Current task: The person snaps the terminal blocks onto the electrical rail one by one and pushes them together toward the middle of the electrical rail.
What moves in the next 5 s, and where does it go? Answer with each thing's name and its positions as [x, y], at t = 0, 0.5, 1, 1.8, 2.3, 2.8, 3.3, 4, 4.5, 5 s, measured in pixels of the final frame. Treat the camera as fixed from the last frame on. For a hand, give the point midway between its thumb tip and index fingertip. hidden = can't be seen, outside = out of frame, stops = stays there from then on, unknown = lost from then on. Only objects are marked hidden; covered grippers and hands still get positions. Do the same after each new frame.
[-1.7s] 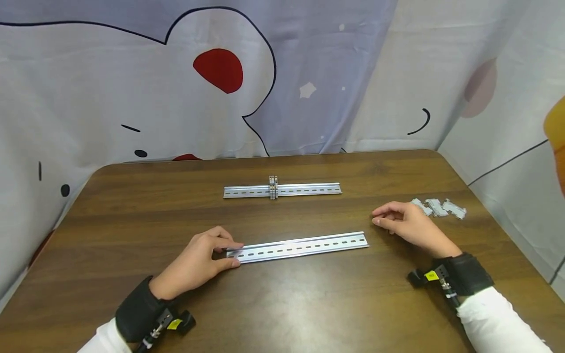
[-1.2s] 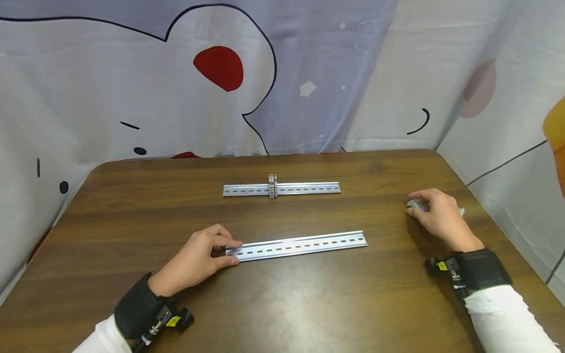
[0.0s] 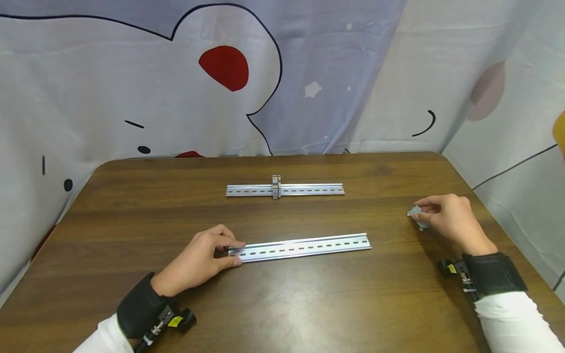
gray terminal block: [418, 218] [408, 227] [389, 236] [367, 239] [366, 238] [366, 238] [365, 241] [366, 239] [353, 240] [335, 241]
right hand: [408, 211] [399, 220] [381, 230] [364, 229] [362, 228] [362, 226] [357, 229] [361, 233] [348, 235] [332, 235]

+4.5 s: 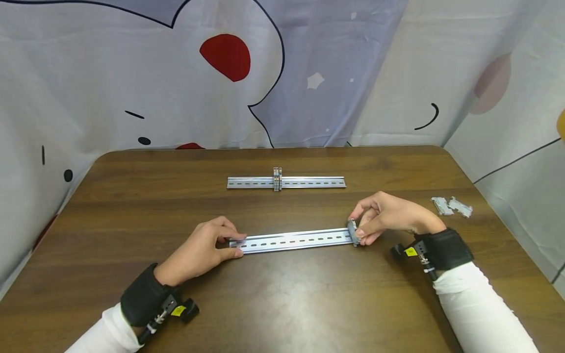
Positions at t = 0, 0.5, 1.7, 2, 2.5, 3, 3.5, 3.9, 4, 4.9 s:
gray terminal block: [354, 233] [336, 234] [295, 238] stops
right hand: [349, 228] [333, 229] [292, 232] [290, 233] [306, 229] [329, 219] [358, 200] [385, 193] [392, 191] [432, 197]

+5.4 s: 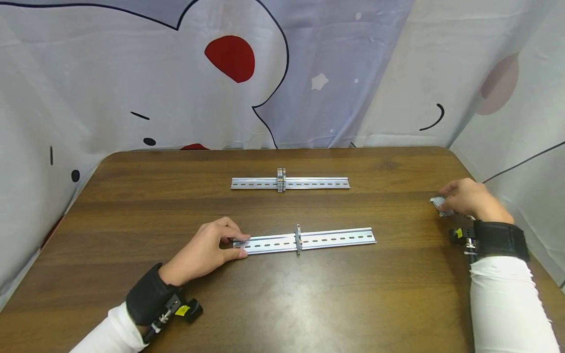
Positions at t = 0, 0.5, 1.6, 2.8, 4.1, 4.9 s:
gray terminal block: [441, 206] [436, 207] [421, 213] [383, 237] [370, 236] [372, 235]
right hand: [433, 201] [429, 205] [413, 211] [377, 232] [368, 221] [362, 224]

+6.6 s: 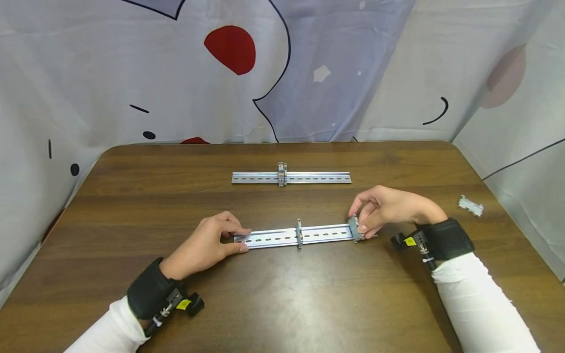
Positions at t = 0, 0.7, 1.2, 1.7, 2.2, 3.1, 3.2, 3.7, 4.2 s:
gray terminal block: [355, 229] [341, 230] [327, 231] [313, 232] [306, 232] stops
right hand: [351, 223] [338, 224] [325, 225] [311, 225] [303, 226] [299, 227] [299, 227] [299, 226] [313, 213]

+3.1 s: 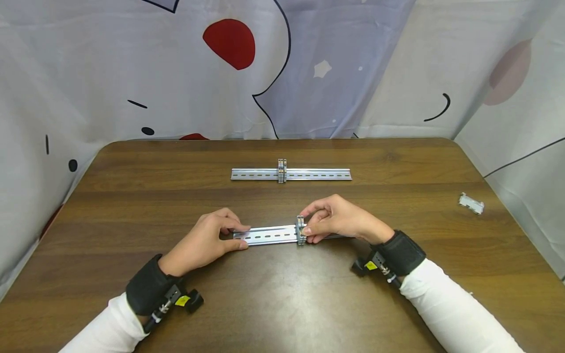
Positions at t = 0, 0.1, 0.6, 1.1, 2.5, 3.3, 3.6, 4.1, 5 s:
gray terminal block: [471, 203] [471, 203] [471, 203] [471, 203] hidden [452, 199] [439, 199] [436, 204] [400, 221]
right hand: [299, 224] [299, 224] [299, 223] [313, 210] [437, 188] [446, 204] [432, 200] [424, 194] [393, 216]

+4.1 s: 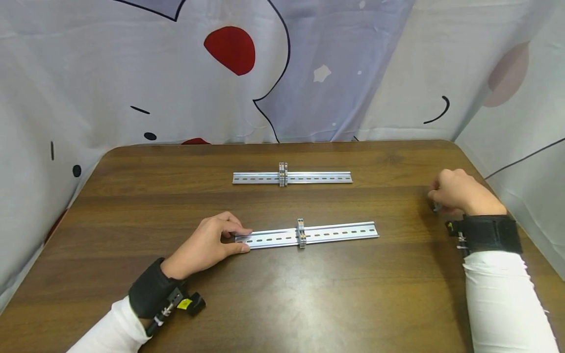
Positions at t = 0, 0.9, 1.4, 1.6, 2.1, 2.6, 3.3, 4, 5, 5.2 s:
gray terminal block: [436, 205] [400, 223] [390, 227] [387, 229] [381, 229] [376, 228] [377, 232] [377, 229] [376, 228] [373, 227]
right hand: [425, 196] [394, 218] [384, 222] [382, 223] [375, 222] [371, 221] [368, 222] [373, 223] [370, 223] [368, 222]

